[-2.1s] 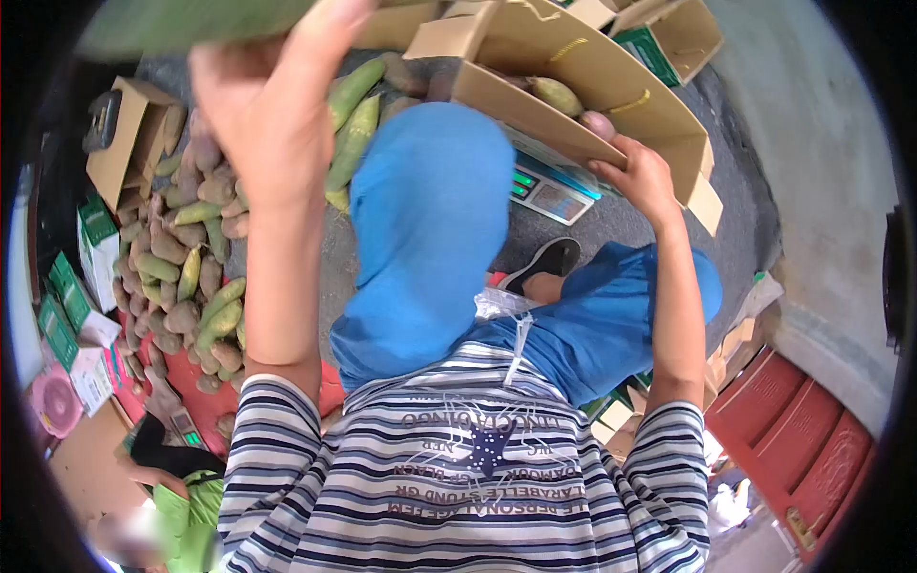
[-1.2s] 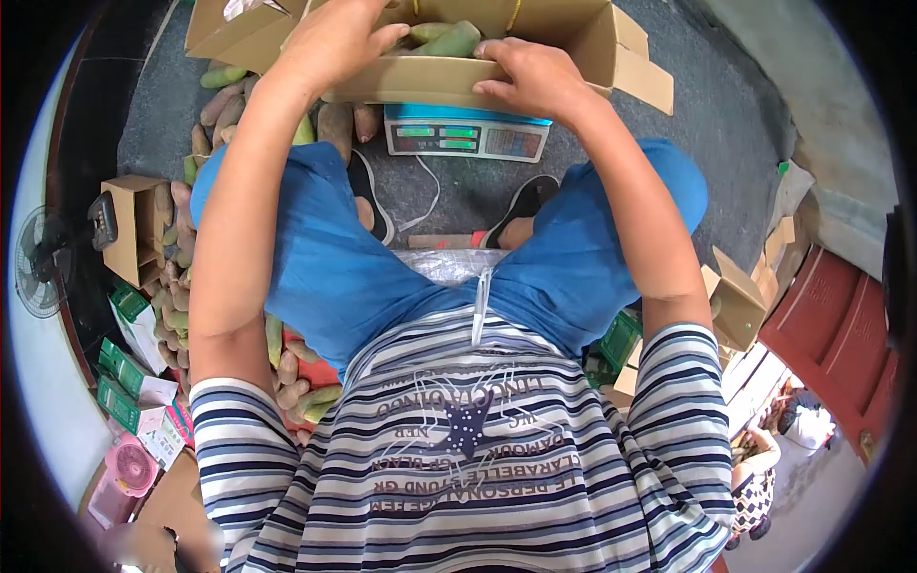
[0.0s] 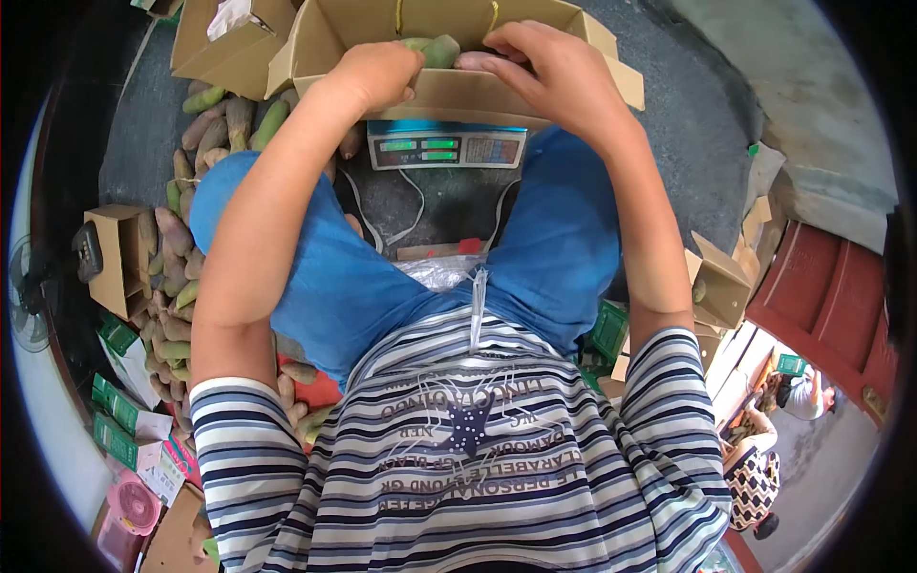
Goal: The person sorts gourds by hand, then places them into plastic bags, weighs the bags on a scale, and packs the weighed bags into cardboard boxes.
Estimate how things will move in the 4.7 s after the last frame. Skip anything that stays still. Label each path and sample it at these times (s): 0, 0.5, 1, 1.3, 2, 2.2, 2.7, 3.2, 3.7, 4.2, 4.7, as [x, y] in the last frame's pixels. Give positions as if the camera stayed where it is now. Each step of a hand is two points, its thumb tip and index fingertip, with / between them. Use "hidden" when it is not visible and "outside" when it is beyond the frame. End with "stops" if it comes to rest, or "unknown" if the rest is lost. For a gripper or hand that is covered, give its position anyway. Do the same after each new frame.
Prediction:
thick green radish: [437, 53] [437, 53] [437, 53] [437, 53] [595, 85] [663, 150] [696, 210] [696, 210] [696, 210] [696, 210] hidden
cardboard box with open flaps: [451, 60] [455, 53] [466, 50] [481, 58] [642, 95] [688, 159] [734, 226] [711, 216] [730, 181] stops
left hand: [403, 96]/[408, 70] [406, 92]/[406, 72] [406, 83]/[409, 71] [414, 79]/[418, 68] [608, 122]/[612, 119] [674, 187]/[678, 188] [645, 118]/[652, 112] [482, 77]/[488, 66] [455, 93]/[455, 77] stops
right hand: [493, 61]/[497, 45] [569, 54]/[572, 46] outside [496, 5]/outside [673, 80]/[673, 75] [730, 146]/[732, 144] [669, 171]/[667, 162] [642, 180]/[652, 184] outside outside outside

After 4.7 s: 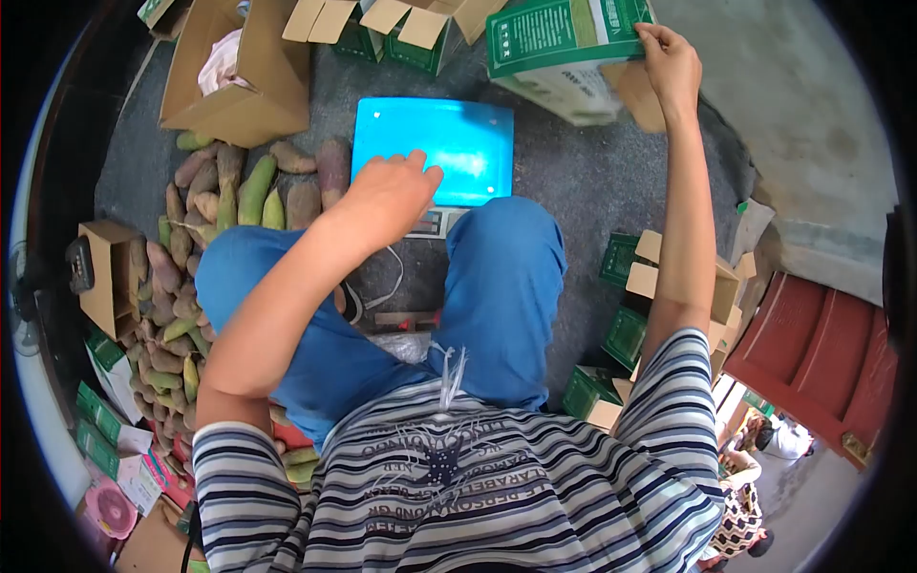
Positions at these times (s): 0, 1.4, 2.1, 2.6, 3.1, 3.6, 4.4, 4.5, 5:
green cardboard box with yellow handles: [576, 57] [359, 156] [397, 133] [396, 130] [391, 132] [388, 135] [398, 135] [402, 137] [432, 165]
plump brown radish: [302, 205] [302, 205] [300, 199] [188, 259] [205, 272] stops
large purple radish: [332, 169] [332, 169] [332, 169] [332, 169] [328, 172] [263, 197] [201, 269] [182, 298] [182, 298]
left hand: [423, 204]/[422, 181] [234, 209]/[230, 202] [316, 214]/[279, 199] [202, 264]/[179, 268] [343, 208]/[320, 200] [249, 230]/[269, 226] [205, 281]/[198, 281] [192, 269]/[197, 262] [241, 506]/[155, 390]
right hand: [643, 30]/[640, 26] [359, 210]/[356, 180] [412, 187]/[400, 161] [414, 186]/[404, 162] [414, 185]/[400, 166] [415, 183]/[399, 165] [417, 184]/[407, 163] [416, 183]/[404, 161] [236, 385]/[229, 350]

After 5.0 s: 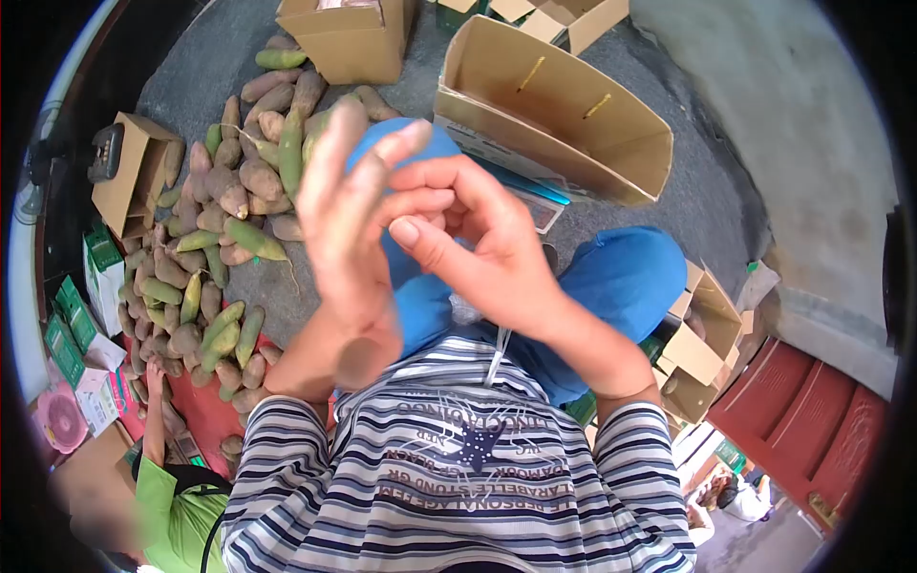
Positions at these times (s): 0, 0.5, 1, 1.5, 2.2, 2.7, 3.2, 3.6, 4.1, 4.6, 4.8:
small wooden folding stool: hidden hidden [482, 318] [482, 318] [455, 297] [455, 295] [460, 288] [453, 287] [446, 285] stops
left hand: [366, 374]/[354, 150] [462, 428]/[473, 240] [469, 415]/[488, 250] [488, 222]/[443, 105] [558, 116]/[552, 76] [517, 84]/[509, 50] [493, 76]/[488, 34] [487, 108]/[486, 62] [501, 131]/[498, 101] [552, 151]/[541, 128] [570, 158]/[558, 129]
right hand: [402, 220]/[401, 187] [494, 251]/[456, 249] [485, 262]/[450, 251] [482, 227]/[459, 207] [449, 333]/[436, 320] [425, 331]/[420, 323] [414, 328]/[405, 318] [404, 309]/[407, 304] [394, 316]/[395, 307] stops

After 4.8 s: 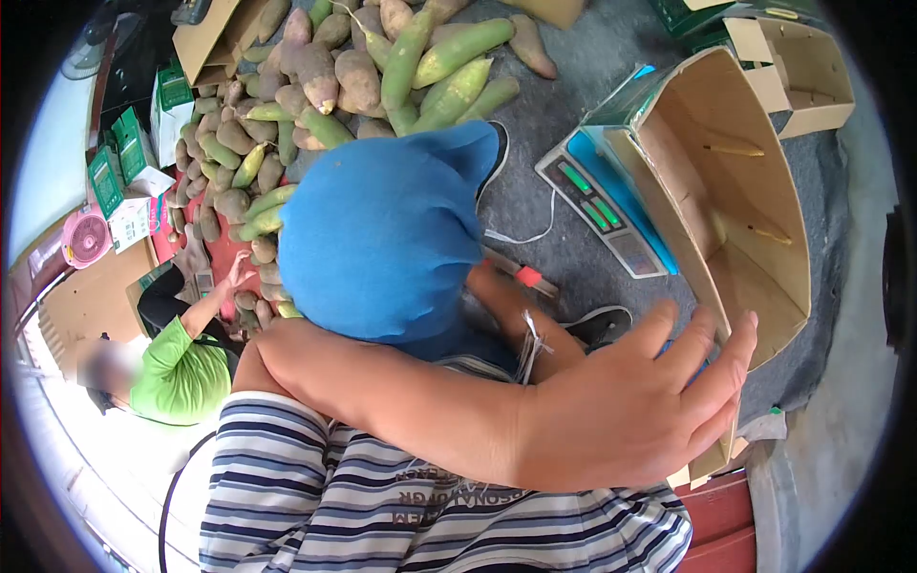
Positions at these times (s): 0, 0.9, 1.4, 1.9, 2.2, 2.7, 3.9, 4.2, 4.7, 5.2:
small brown radish: hidden [351, 251] [351, 251] [351, 251] [363, 246] [333, 182] stops
small wooden folding stool: [513, 278] hidden hidden hidden hidden hidden [489, 286] [481, 282] [496, 298] [496, 298]
left hand: [700, 426]/[725, 370] [727, 443]/[764, 391] [715, 459]/[757, 409] [367, 254]/[363, 234] [374, 256]/[368, 236] [403, 290]/[401, 275] [390, 213]/[386, 202] [387, 179]/[383, 168] outside [572, 86]/[567, 90]
right hand: [455, 289]/[459, 270] [467, 255]/[475, 228] [534, 359]/[545, 325] [499, 335]/[503, 303] [503, 348]/[506, 316] [484, 339]/[480, 301] [466, 326]/[462, 313] [475, 328]/[480, 306] [670, 376]/[691, 351] [769, 321]/[766, 313]

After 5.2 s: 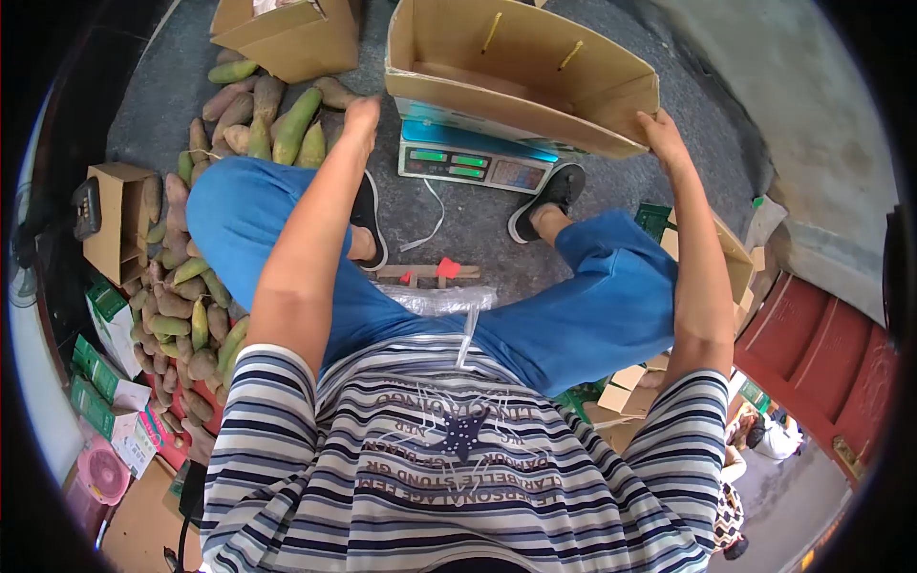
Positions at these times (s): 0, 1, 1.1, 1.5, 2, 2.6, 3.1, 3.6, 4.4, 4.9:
green cardboard box with yellow handles: [519, 79] [510, 72] [510, 70] [498, 72] [486, 73] [493, 68] stops
left hand: [374, 96]/[375, 103] [386, 101]/[403, 112] [383, 102]/[401, 112] [369, 124]/[389, 129] [332, 91]/[357, 74] [100, 59]/outside [259, 345]/[307, 30] [328, 276]/[341, 41] [360, 281]/[358, 86] [388, 311]/[369, 110]
right hand: [633, 107]/[632, 109] [629, 100]/[627, 94] [628, 101]/[627, 92] [617, 96]/[615, 90] [619, 99]/[617, 93] [642, 60]/[648, 40] [397, 138]/[399, 116] [412, 111]/[393, 115] [403, 146]/[384, 137] [411, 157]/[383, 156]

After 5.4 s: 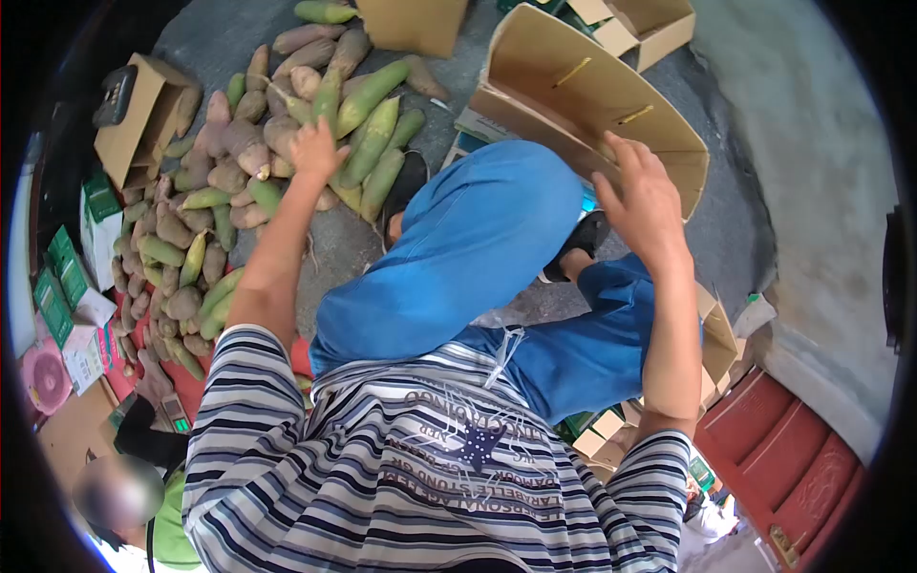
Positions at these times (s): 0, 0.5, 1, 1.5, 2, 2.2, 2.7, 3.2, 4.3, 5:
plump brown radish: [281, 136] [281, 136] [281, 136] [281, 136] [285, 137] [284, 139] [462, 51] [589, 148] stops
long green radish: [325, 100] [326, 114] [618, 90] [588, 104] [562, 117] [552, 122] stops
green radish with yellowish tip: [370, 142] [370, 142] [370, 142] [370, 142] [370, 142] [370, 142] [370, 142] [370, 142] [375, 97] [589, 129]
left hand: [344, 147]/[321, 112] [317, 116]/[314, 116] [595, 101]/[606, 62] [575, 83]/[577, 51] [310, 137]/[297, 156] [301, 134]/[293, 148] [457, 85]/[427, 47] [593, 123]/[591, 86] [361, 132]/[363, 132] [384, 172]/[370, 156]
right hand: [606, 171]/[613, 132] [623, 179]/[618, 172] [621, 179]/[613, 170] [616, 182]/[616, 172] [610, 181]/[610, 166] stops

